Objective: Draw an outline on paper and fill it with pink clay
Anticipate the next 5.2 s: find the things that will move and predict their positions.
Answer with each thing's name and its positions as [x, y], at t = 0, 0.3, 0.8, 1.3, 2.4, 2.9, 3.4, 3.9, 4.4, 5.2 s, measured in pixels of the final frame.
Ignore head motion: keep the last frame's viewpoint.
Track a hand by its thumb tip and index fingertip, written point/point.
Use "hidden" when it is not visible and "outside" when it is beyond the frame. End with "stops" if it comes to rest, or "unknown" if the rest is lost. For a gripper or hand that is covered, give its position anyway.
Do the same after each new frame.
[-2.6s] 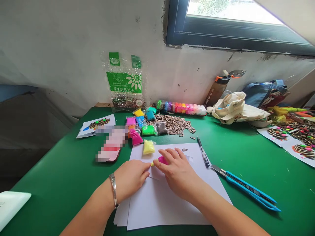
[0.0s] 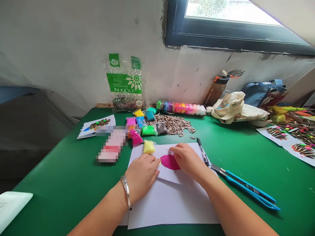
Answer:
left hand: [157, 170]/[160, 168] [156, 169]/[157, 170] [155, 172]/[159, 166] [156, 173]/[161, 161] [157, 172]/[162, 159] [157, 170]/[160, 163] [154, 167]/[156, 169] [154, 172]/[156, 169] [154, 171]/[155, 171] [153, 170]/[152, 177]
right hand: [179, 153]/[169, 152] [175, 148]/[167, 149] [180, 149]/[172, 147] [180, 151]/[173, 148] [179, 148]/[174, 150] [179, 147]/[174, 149] [172, 161]/[164, 163] [172, 176]/[158, 168] [170, 173]/[158, 168] [167, 170]/[156, 165]

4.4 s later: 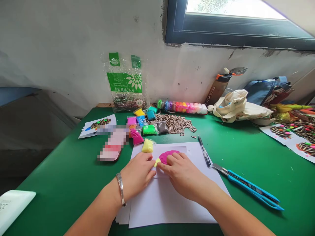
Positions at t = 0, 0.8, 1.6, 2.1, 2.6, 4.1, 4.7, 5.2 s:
left hand: [154, 170]/[155, 170] [153, 170]/[153, 176] [153, 169]/[153, 177] [153, 170]/[152, 177] [153, 168]/[156, 168] [160, 177]/[165, 163] stops
right hand: [171, 172]/[159, 168] [168, 169]/[156, 164] [169, 172]/[159, 170] [168, 175]/[159, 173] [183, 149]/[176, 147] [184, 150]/[179, 152] stops

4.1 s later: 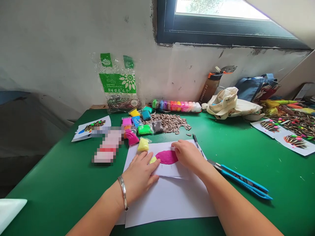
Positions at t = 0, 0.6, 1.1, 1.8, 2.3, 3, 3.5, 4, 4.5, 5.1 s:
sunflower seed: [188, 135] [188, 135] [188, 135] [188, 135] [188, 135] [186, 130] [177, 138] [165, 147] [164, 148] hidden
left hand: [156, 176]/[160, 162] [154, 175]/[158, 162] [153, 177]/[159, 163] [153, 163]/[154, 161] [152, 162]/[155, 159] [152, 166]/[154, 158] [151, 169]/[154, 160] [150, 169]/[153, 161] [149, 170]/[152, 161] [148, 168]/[152, 164]
right hand: [179, 148]/[174, 151] [179, 148]/[175, 152] [179, 148]/[175, 152] [177, 148]/[172, 151] [179, 142]/[174, 141] [191, 132]/[188, 133] [166, 149]/[161, 150] [169, 146]/[166, 148] [168, 147]/[164, 150] [154, 161]/[152, 164]

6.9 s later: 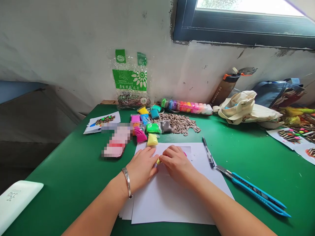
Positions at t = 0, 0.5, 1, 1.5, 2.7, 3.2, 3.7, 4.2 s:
sunflower seed: hidden hidden hidden [172, 149] [173, 148] [160, 161] hidden hidden
left hand: [156, 168]/[159, 164] [156, 168]/[160, 163] [157, 169]/[159, 162] [157, 173]/[163, 160] [156, 170]/[161, 158] [156, 168]/[161, 156] [155, 166]/[161, 156] [155, 167]/[160, 159]
right hand: [164, 159]/[161, 162] [165, 160]/[162, 164] [172, 153]/[167, 156] [177, 148]/[172, 149] [177, 147]/[174, 148] [165, 157]/[162, 161] [161, 159]/[160, 163] [162, 157]/[159, 160]

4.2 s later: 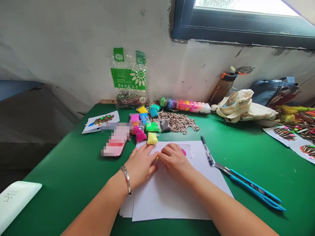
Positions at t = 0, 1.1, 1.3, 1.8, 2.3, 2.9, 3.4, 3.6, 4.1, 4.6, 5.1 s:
right hand: [162, 156]/[158, 158] [162, 156]/[159, 159] [161, 157]/[159, 159] [162, 156]/[158, 159] [162, 157]/[159, 160] [165, 158]/[163, 163] [165, 158]/[163, 163] [165, 157]/[162, 161] [166, 156]/[163, 160] [174, 147]/[170, 150] [176, 147]/[172, 149]

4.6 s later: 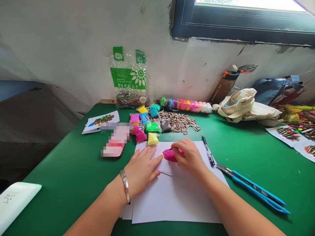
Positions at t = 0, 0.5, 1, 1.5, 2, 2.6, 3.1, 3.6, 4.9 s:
sunflower seed: [171, 149] [172, 148] [172, 148] [170, 149] [169, 149] [164, 155] [162, 156] stops
left hand: [157, 170]/[164, 158] [159, 171]/[163, 155] [157, 174]/[163, 155] [156, 174]/[161, 159] [154, 172]/[159, 156] [159, 166]/[160, 164] [160, 166]/[163, 155] stops
right hand: [174, 148]/[171, 151] [177, 147]/[173, 149] [177, 147]/[173, 149] [174, 148]/[170, 150] [175, 148]/[170, 150] [170, 153]/[166, 158] [165, 155]/[162, 160] [164, 155]/[161, 159] [167, 154]/[163, 157]

